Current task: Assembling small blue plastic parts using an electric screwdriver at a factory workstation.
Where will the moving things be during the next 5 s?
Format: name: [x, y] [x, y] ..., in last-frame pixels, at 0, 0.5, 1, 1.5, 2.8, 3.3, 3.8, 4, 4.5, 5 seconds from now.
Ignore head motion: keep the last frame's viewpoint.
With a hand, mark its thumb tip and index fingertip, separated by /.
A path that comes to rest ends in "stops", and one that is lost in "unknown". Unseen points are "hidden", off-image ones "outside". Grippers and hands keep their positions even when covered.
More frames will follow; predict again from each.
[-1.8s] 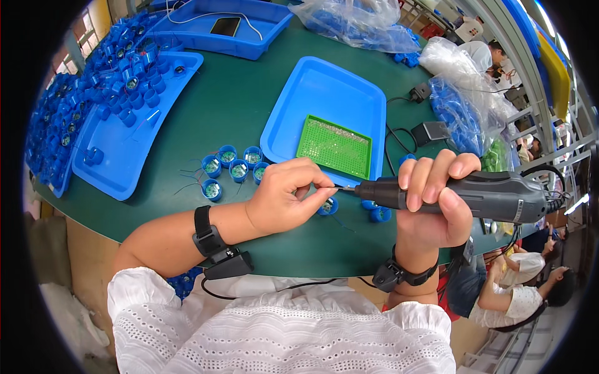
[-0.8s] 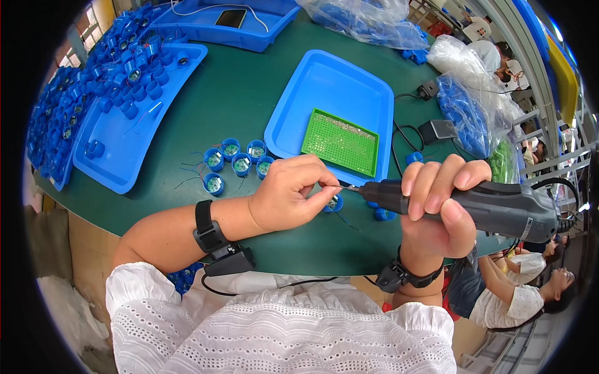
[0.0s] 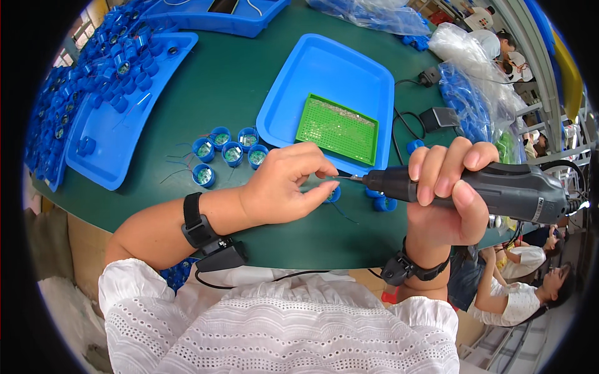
dark grey electric screwdriver: [473, 191] [472, 194] [463, 201] [468, 198] [462, 193] [446, 182] [436, 183] [435, 177] [427, 166] [512, 258]
blue cap with circuit board: [331, 193] [331, 193] [331, 193] [331, 193] [331, 193] [328, 192] [327, 193] [328, 192] [327, 193] [259, 185]
left hand: [329, 186]/[333, 174] [328, 182]/[331, 178] [327, 179]/[327, 179] [328, 183]/[334, 169] [319, 202]/[328, 176] [323, 205]/[327, 183] [323, 206]/[328, 184] [323, 205]/[328, 185] [326, 203]/[329, 182] [252, 214]/[231, 178]
right hand: [465, 193]/[477, 154] [459, 198]/[475, 160] [438, 207]/[457, 170] [449, 201]/[465, 164] [437, 197]/[450, 162] [379, 193]/[392, 164] [368, 196]/[377, 168] [364, 195]/[373, 174] [360, 192]/[369, 170] [512, 250]/[534, 228]

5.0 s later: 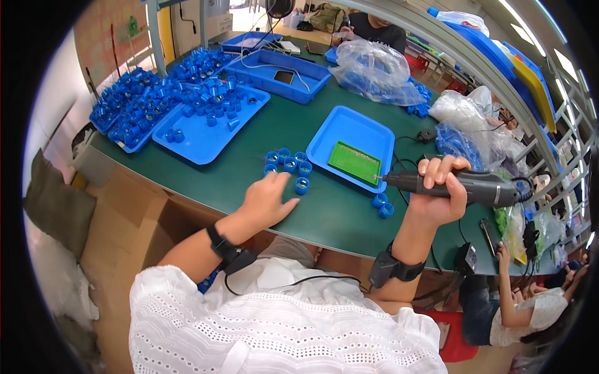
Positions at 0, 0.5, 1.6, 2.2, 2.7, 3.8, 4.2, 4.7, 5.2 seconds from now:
dark grey electric screwdriver: [454, 186] [461, 232] [421, 236] [415, 231] [416, 237] [407, 231] [407, 233] [406, 226] [401, 226]
bunch of blue caps with wires: [287, 162] [303, 162] [280, 159] [168, 245] hidden hidden hidden hidden hidden
left hand: [294, 205]/[286, 177] [314, 185]/[313, 135] [285, 138]/[273, 147] [165, 228]/[161, 230] [301, 209]/[307, 181] [350, 306]/[397, 262] unknown
right hand: [450, 180]/[457, 161] [455, 225]/[463, 211] [426, 231]/[428, 221] [420, 228]/[420, 216] [414, 233]/[415, 225] [402, 228]/[403, 219] [406, 228]/[407, 220] [409, 217]/[409, 210] [403, 218]/[403, 210]

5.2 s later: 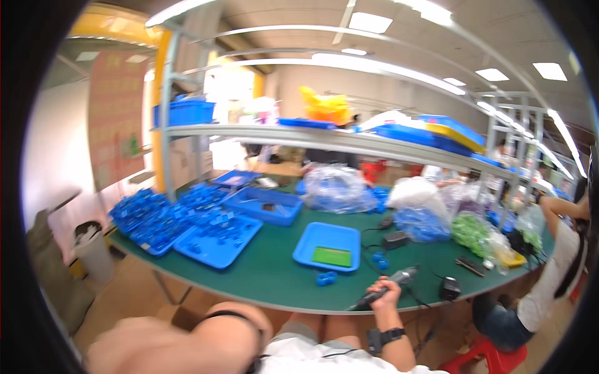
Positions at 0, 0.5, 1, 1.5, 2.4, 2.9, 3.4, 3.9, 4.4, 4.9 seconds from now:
dark grey electric screwdriver: [386, 289] [393, 291] [395, 294] [394, 291] [390, 223] [382, 227] [382, 228] [381, 230] [383, 233] [390, 229]
right hand: [385, 282]/[384, 278] [393, 284]/[393, 280] [395, 288]/[394, 284] [391, 287]/[389, 281] [382, 227]/[381, 219] [368, 236]/[368, 230] unknown

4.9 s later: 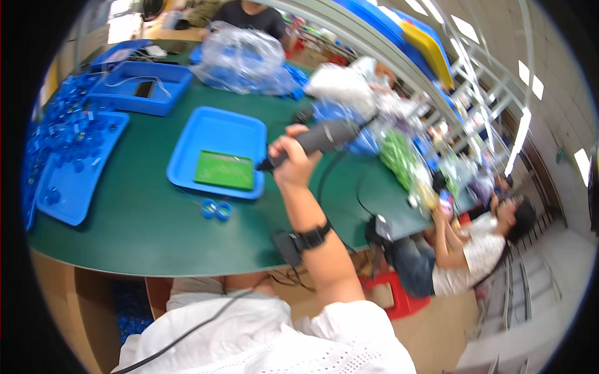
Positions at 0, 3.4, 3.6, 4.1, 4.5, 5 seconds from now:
dark grey electric screwdriver: [311, 143] [309, 170] [299, 160] [305, 169] [316, 172] [316, 163]
right hand: [284, 138]/[291, 131] [299, 167]/[302, 162] [288, 156]/[292, 151] [298, 160]/[300, 153] [306, 165]/[310, 157] [312, 154]/[315, 146]

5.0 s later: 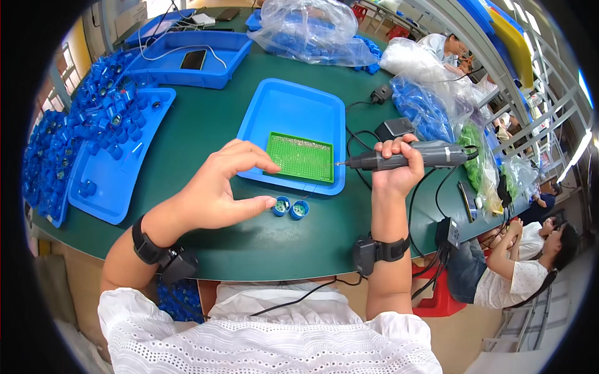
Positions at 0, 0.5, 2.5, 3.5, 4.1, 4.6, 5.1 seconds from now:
dark grey electric screwdriver: [408, 157] [403, 145] [377, 167] [388, 162] [394, 168] hidden hidden
left hand: [267, 203]/[276, 178] [293, 179]/[291, 164] [278, 189]/[277, 188] [288, 192]/[288, 180] [285, 188]/[283, 185] stops
right hand: [406, 146]/[409, 136] [416, 135]/[416, 116] [363, 171]/[373, 138] [380, 162]/[386, 129] [392, 171]/[399, 138] unknown

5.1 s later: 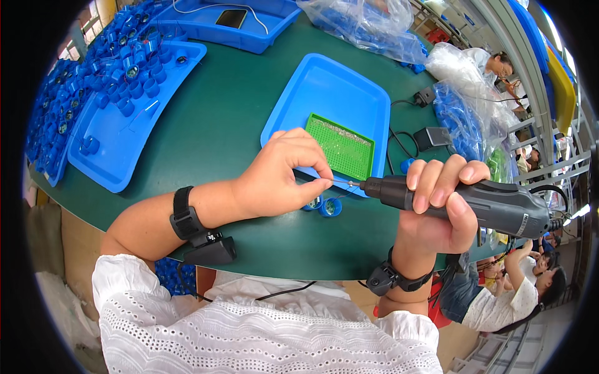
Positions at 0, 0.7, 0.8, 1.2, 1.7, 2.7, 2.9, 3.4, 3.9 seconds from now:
dark grey electric screwdriver: hidden [462, 204] [460, 201] [431, 189] [417, 180] [403, 164] [407, 156] [434, 130] hidden
blue cap with circuit board: [312, 203] [312, 203] [312, 203] [311, 195] [313, 194] [312, 196] [313, 195] [313, 185] [308, 181]
left hand: [321, 182]/[322, 179] [315, 196]/[325, 168] [303, 204]/[320, 174] [304, 210]/[308, 190] [304, 209]/[308, 191] [306, 206]/[309, 190] [308, 205]/[308, 189] [298, 205]/[302, 186] [299, 200]/[296, 183]

